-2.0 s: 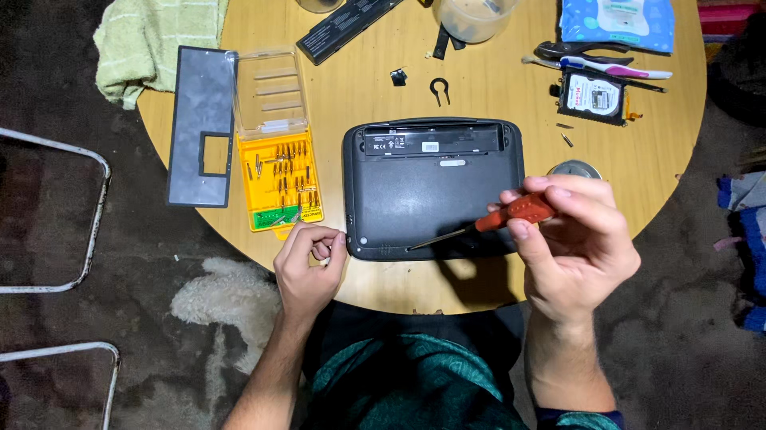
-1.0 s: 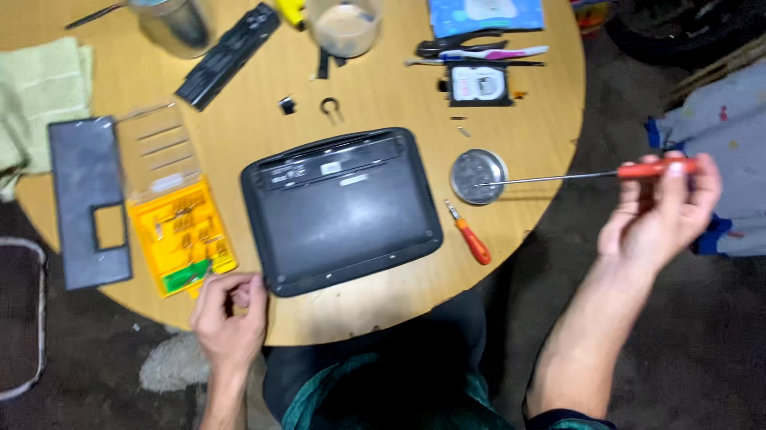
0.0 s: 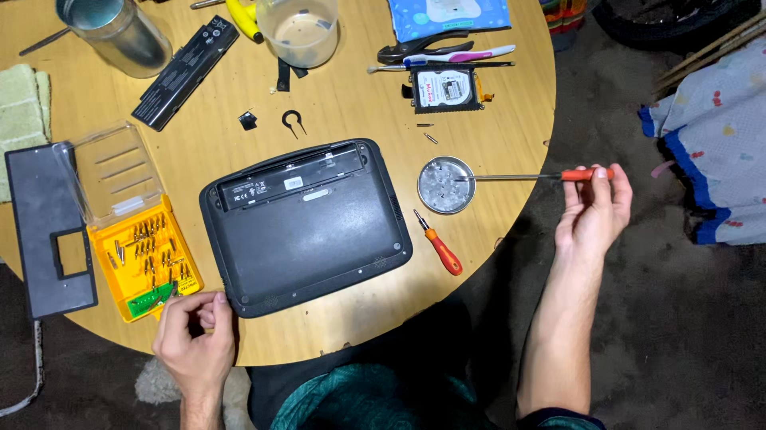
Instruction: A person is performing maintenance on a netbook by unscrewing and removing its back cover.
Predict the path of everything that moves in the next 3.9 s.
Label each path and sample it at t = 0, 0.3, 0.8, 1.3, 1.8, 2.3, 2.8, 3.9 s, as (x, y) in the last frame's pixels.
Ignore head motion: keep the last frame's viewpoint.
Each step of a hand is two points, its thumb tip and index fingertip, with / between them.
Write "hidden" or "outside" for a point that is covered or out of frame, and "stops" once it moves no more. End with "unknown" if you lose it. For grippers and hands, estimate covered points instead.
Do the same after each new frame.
long red-handled screwdriver: (551, 177) (557, 176) (548, 177) (539, 181) (549, 181) (473, 169) (461, 114) (530, 253)
right hand: (600, 172)/(615, 168) (608, 169)/(616, 163) (601, 177)/(611, 175) (590, 180)/(603, 179) (597, 177)/(607, 174) (526, 133)/(529, 118) (509, 67)/(498, 66) (580, 232)/(584, 232)

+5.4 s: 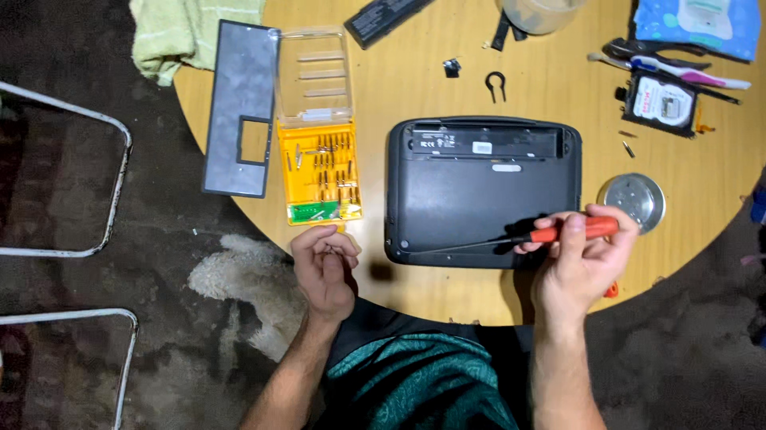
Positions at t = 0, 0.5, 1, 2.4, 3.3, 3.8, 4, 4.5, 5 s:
long red-handled screwdriver: (533, 236) (564, 197) (558, 68) (483, 40) (445, 29) (440, 9) (430, 26) (436, 12) (448, 19)
left hand: (329, 254)/(331, 234) (376, 246)/(375, 251) (378, 229)/(381, 232) (375, 236)/(378, 235) (372, 238)/(375, 240) (378, 145)/(379, 120) (420, 82)/(430, 49) (450, 57)/(424, 35) (444, 58)/(452, 24)
right hand: (580, 216)/(594, 214) (622, 183)/(626, 179) (591, 44)/(609, 35) (463, 56)/outside (423, 56)/outside (427, 38)/outside (432, 41)/outside (419, 17)/outside (451, 10)/outside

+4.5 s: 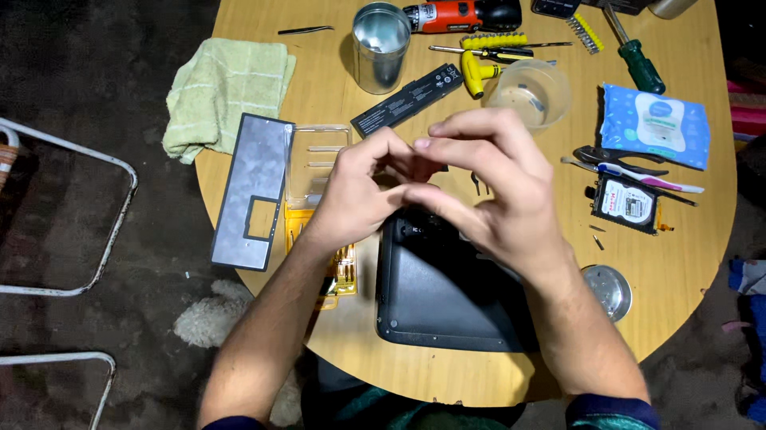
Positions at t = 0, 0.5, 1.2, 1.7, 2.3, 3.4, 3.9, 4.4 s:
long red-handled screwdriver: (426, 167) (435, 177) (431, 176) (412, 167) (384, 148) (395, 156) (390, 152) (418, 156)
left hand: (437, 189)/(417, 170) (432, 195)/(440, 169) (445, 203)/(441, 171) (442, 178)/(390, 169) (406, 164)/(412, 122) (402, 161)/(418, 135) (442, 173)/(391, 131) (482, 162)/(425, 131)
right hand: (412, 183)/(425, 145) (437, 183)/(437, 158) (439, 180)/(434, 156) (422, 172)/(432, 130) (427, 300)/(430, 277) (403, 359)/(402, 348) (406, 353)/(403, 343) (408, 194)/(430, 191)

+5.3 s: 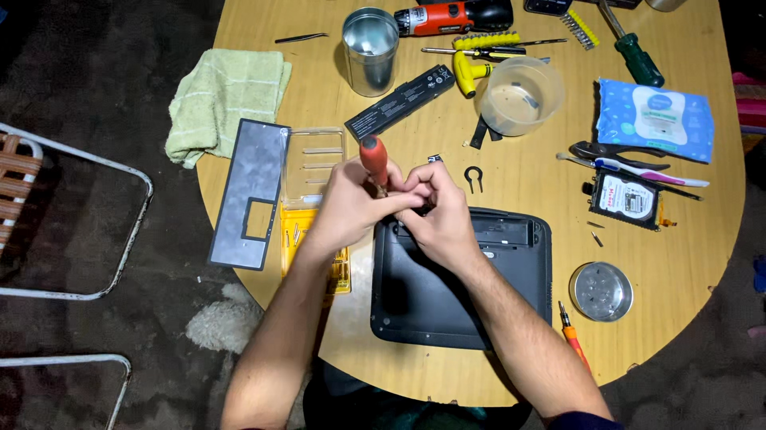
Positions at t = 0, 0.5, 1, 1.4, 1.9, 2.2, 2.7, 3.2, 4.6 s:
long red-handled screwdriver: (377, 167) (401, 154) (392, 154) (396, 157) (405, 163) (390, 158) (407, 156) (399, 156) (442, 139)
left hand: (420, 207)/(399, 197) (416, 197)/(395, 189) (399, 193)/(395, 183) (411, 195)/(394, 182) (418, 201)/(400, 188) (403, 199)/(394, 187) (406, 199)/(404, 188) (408, 202)/(399, 192) (361, 288)/(352, 297)
right hand: (389, 205)/(408, 189) (393, 208)/(408, 188) (392, 205)/(394, 187) (389, 205)/(395, 193) (395, 211)/(399, 197) (390, 211)/(390, 192) (396, 209)/(400, 190) (394, 208)/(396, 190) (409, 194)/(414, 184)

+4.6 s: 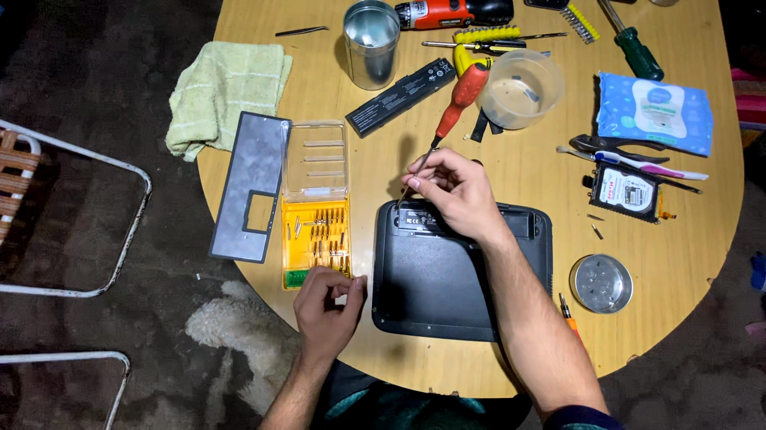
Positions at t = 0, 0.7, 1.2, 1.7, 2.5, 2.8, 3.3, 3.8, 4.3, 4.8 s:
long red-handled screwdriver: (443, 129) (533, 127) outside outside (692, 199) (669, 186) (642, 191) (611, 188) (632, 171) (637, 183)
left hand: (361, 278)/(352, 287) (404, 277)/(396, 274) (599, 305)/(603, 293) (619, 293)/(612, 288) (506, 305)/(509, 296) (505, 305)/(506, 299) (503, 307)/(508, 300) (504, 308)/(508, 299) (650, 189)/(678, 143) (607, 194)/(606, 140)
right hand: (410, 184)/(415, 174) (473, 188)/(480, 169) (674, 278)/(686, 266) (742, 318)/(764, 300) (617, 213)/(615, 195) (598, 208)/(597, 190) (588, 212)/(585, 198) (585, 210)/(579, 209) (579, 207)/(571, 206) (577, 210)/(581, 204)

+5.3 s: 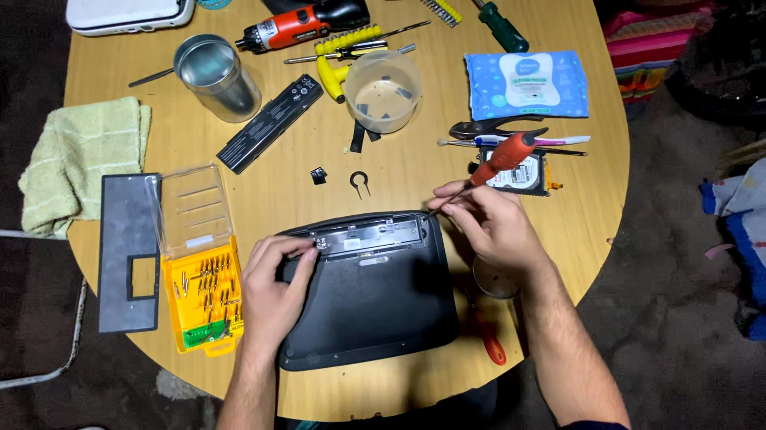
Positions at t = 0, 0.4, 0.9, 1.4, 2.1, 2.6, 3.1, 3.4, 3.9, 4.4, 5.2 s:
long red-handled screwdriver: (483, 173) (479, 173) (464, 170) (454, 158) (465, 155) (457, 165) (468, 159) (486, 169) (458, 155) (475, 164) (495, 148)
left hand: (313, 250)/(312, 239) (367, 235)/(367, 221) (436, 220)/(432, 213) (440, 222)/(434, 209) (370, 161)/(373, 140) (440, 217)/(432, 205) (446, 217)/(450, 196) (448, 224)/(440, 204) (444, 217)/(431, 200) (440, 217)/(438, 200) (397, 173)/(405, 163)
right hand: (444, 206)/(435, 192) (428, 207)/(431, 198) (432, 206)/(438, 196) (438, 197)/(432, 196) (444, 190)/(443, 181) (429, 201)/(439, 192) (446, 192)/(440, 183) (431, 197)/(436, 177) (435, 187)/(442, 178) (432, 192)/(437, 182) (456, 182)/(458, 168)

